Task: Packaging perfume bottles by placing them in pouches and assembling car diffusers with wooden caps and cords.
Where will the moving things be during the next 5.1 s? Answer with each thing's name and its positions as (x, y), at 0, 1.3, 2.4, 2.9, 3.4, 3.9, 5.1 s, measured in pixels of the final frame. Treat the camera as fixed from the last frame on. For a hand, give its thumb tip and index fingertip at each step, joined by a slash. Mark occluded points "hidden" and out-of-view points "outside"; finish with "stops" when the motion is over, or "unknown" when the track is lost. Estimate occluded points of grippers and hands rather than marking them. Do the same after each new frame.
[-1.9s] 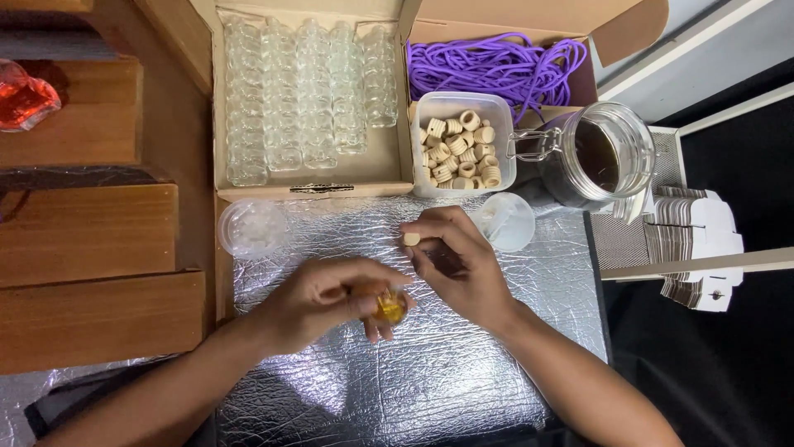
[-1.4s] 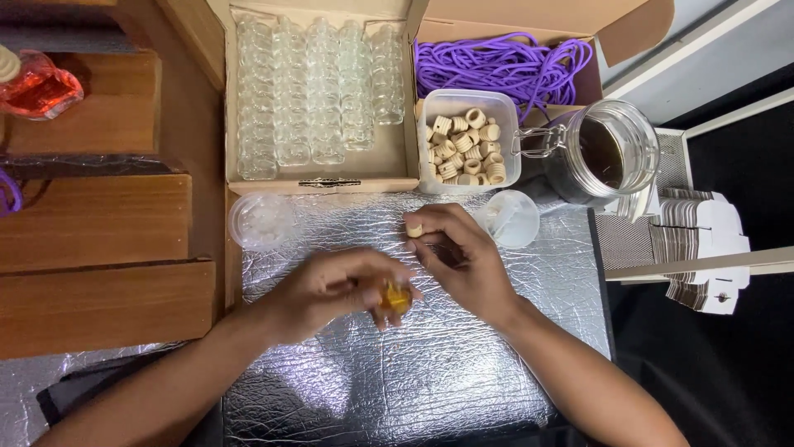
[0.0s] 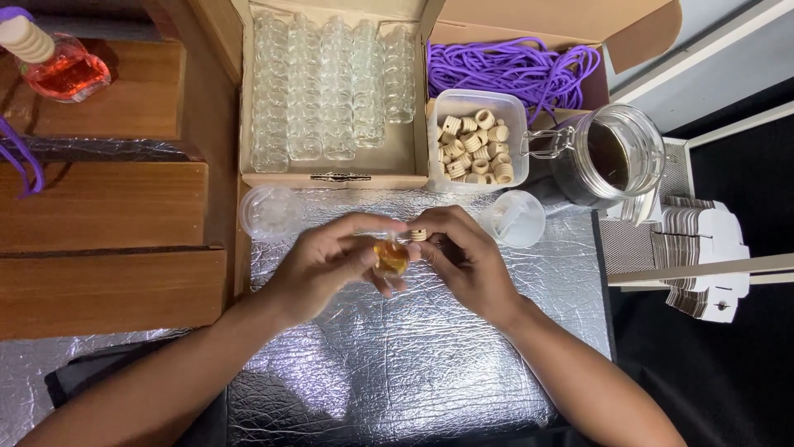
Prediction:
small glass bottle of amber perfume: (390, 257) (395, 265) (406, 333) (398, 347) (403, 327) (405, 328) (389, 280)
ribbed wooden cap: (418, 235) (430, 235) (433, 227) (420, 232) (415, 234) (410, 238) hidden
left hand: (379, 254)/(407, 228) (381, 264)/(409, 237) (394, 324)/(424, 310) (393, 343)/(424, 328) (396, 319)/(427, 304) (393, 319)/(423, 307) (380, 281)/(410, 252)
right hand: (416, 242)/(407, 225) (422, 242)/(415, 218) (424, 236)/(423, 210) (414, 250)/(413, 225) (412, 246)/(408, 223) (398, 250)/(413, 223) (525, 121)/(522, 117)

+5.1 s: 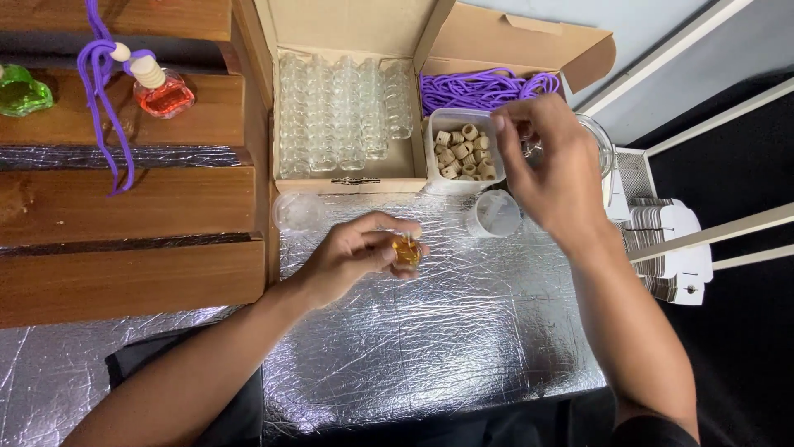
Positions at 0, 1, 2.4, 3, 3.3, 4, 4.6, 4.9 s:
small glass bottle of amber perfume: (406, 252) (412, 292) (414, 282) (397, 232) (399, 237) (412, 269) (418, 297) (395, 228)
purple cord: hidden hidden (440, 261) (429, 329) (439, 346) (460, 362) (455, 342) (457, 336)
left hand: (399, 252)/(420, 229) (404, 289)/(430, 273) (404, 279)/(430, 259) (385, 231)/(405, 199) (386, 235)/(407, 206) (405, 266)/(430, 245) (408, 294)/(436, 276) (384, 230)/(399, 196)
right hand: (501, 119)/(499, 117) (453, 81)/(462, 92) (442, 288)/(439, 290) (432, 271)/(418, 269) (425, 291)/(415, 294) (436, 283)/(433, 273) (436, 242)/(445, 246) (412, 263)/(417, 255)

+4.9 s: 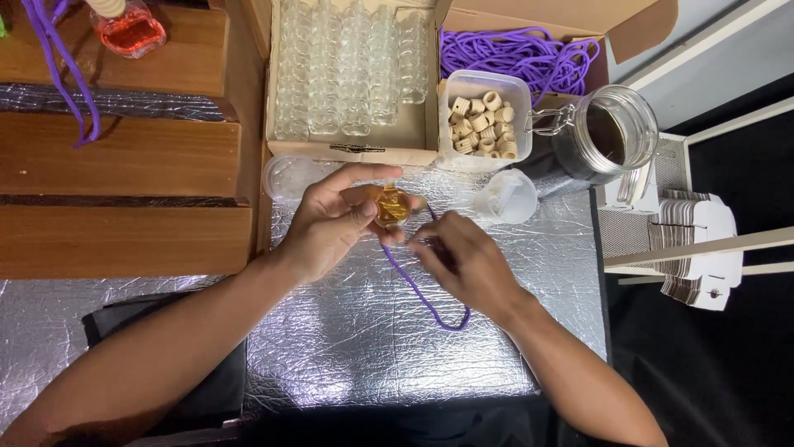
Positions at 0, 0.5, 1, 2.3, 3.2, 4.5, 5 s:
small glass bottle of amber perfume: (391, 205) (393, 203) (399, 208) (414, 235) (383, 181) (377, 182) (377, 182)
ribbed wooden cap: (417, 206) (417, 206) (417, 206) (417, 206) (417, 206) (415, 227) (400, 213)
left hand: (377, 207)/(399, 168) (378, 205)/(399, 169) (387, 208)/(410, 176) (399, 236)/(424, 214) (376, 196)/(395, 167) (392, 234)/(408, 206) (393, 221)/(408, 201)
right hand: (410, 245)/(416, 236) (406, 278)/(414, 280) (423, 239)/(426, 229) (428, 235)/(428, 221) (424, 236)/(425, 223) (420, 236)/(415, 212) (421, 221)/(429, 204)

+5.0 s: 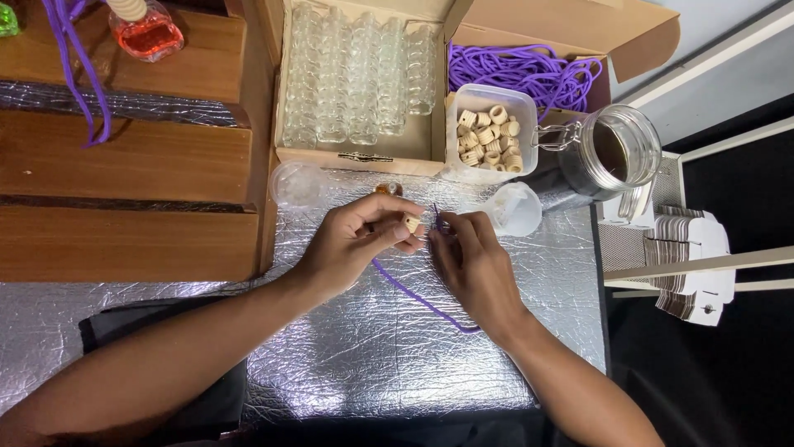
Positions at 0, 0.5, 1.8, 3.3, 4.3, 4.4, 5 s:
ribbed wooden cap: (412, 223) (415, 235) (423, 243) (421, 229) (422, 247) (424, 243) (427, 243)
left hand: (407, 232)/(421, 212) (418, 249)/(422, 224) (415, 249)/(423, 228) (411, 239)/(414, 224) (412, 240)/(414, 235) (412, 239)/(412, 234) (408, 230)/(414, 227)
right hand: (432, 233)/(439, 215) (439, 240)/(438, 234) (434, 244)/(432, 242) (432, 239)/(429, 233) (423, 253)/(422, 231) (426, 252)/(423, 232) (429, 246)/(425, 227)

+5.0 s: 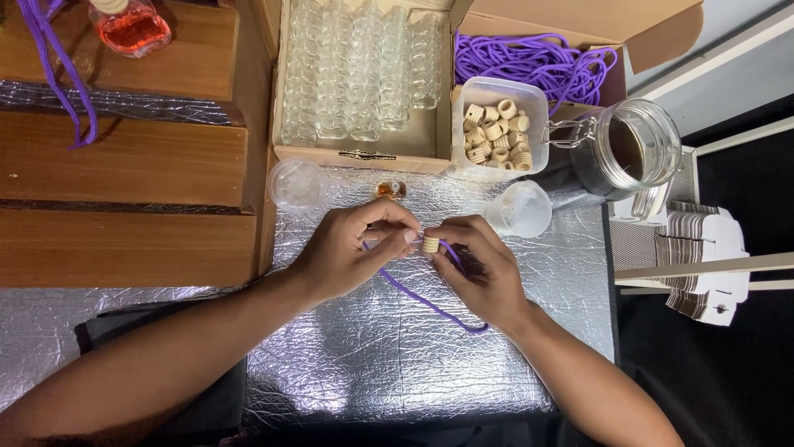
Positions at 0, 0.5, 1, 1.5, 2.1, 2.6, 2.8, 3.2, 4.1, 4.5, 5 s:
ribbed wooden cap: (431, 245) (433, 242) (436, 240) (441, 236) (435, 242) (442, 237) (444, 236) (447, 235) (454, 229) (436, 248) (439, 242)
purple cord: (469, 328) (469, 323) (470, 319) (465, 309) (461, 305) (456, 293) (453, 288) (449, 282) (443, 273) (426, 283) (433, 285)
left hand: (410, 234)/(417, 231) (412, 242)/(421, 232) (411, 246)/(424, 227) (407, 257)/(429, 225) (414, 244)/(425, 230) (412, 247)/(430, 223) (412, 253)/(432, 223) (408, 263)/(433, 223) (406, 291)/(441, 224) (415, 252)/(430, 236) (415, 254)/(431, 230)
right hand: (432, 249)/(428, 229) (436, 245)/(431, 225) (440, 244)/(434, 225) (442, 240)/(441, 218) (439, 246)/(434, 225) (446, 241)/(444, 221) (447, 239)/(445, 218) (449, 239)/(449, 218) (455, 236)/(457, 213) (436, 250)/(434, 230) (440, 246)/(439, 227)

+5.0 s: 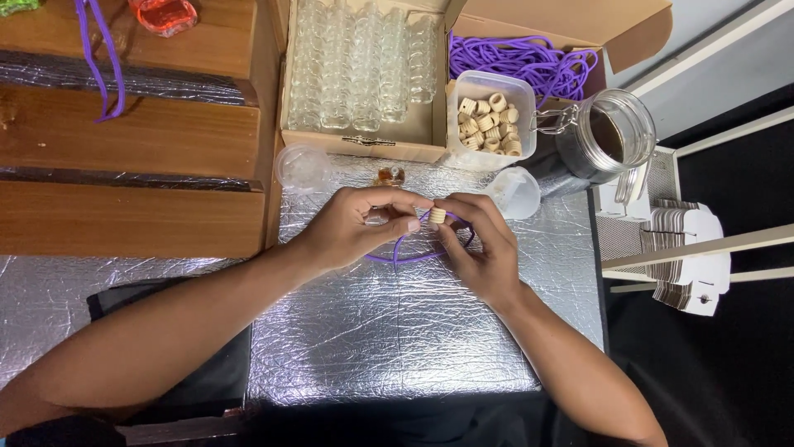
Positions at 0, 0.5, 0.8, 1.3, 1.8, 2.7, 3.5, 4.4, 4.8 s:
ribbed wooden cap: (437, 216) (445, 213) (448, 214) (453, 212) (438, 231) (445, 225) (449, 221) stops
left hand: (415, 222)/(429, 203) (415, 236)/(435, 203) (415, 243)/(439, 202) (414, 259)/(442, 201) (416, 238)/(432, 221) (415, 244)/(436, 215) (417, 248)/(439, 212) stops
right hand: (437, 220)/(437, 201) (447, 216)/(445, 198) (451, 219)/(449, 199) (453, 218)/(456, 198) (437, 235)/(437, 216) (443, 230)/(445, 209) (449, 227)/(450, 206) stops

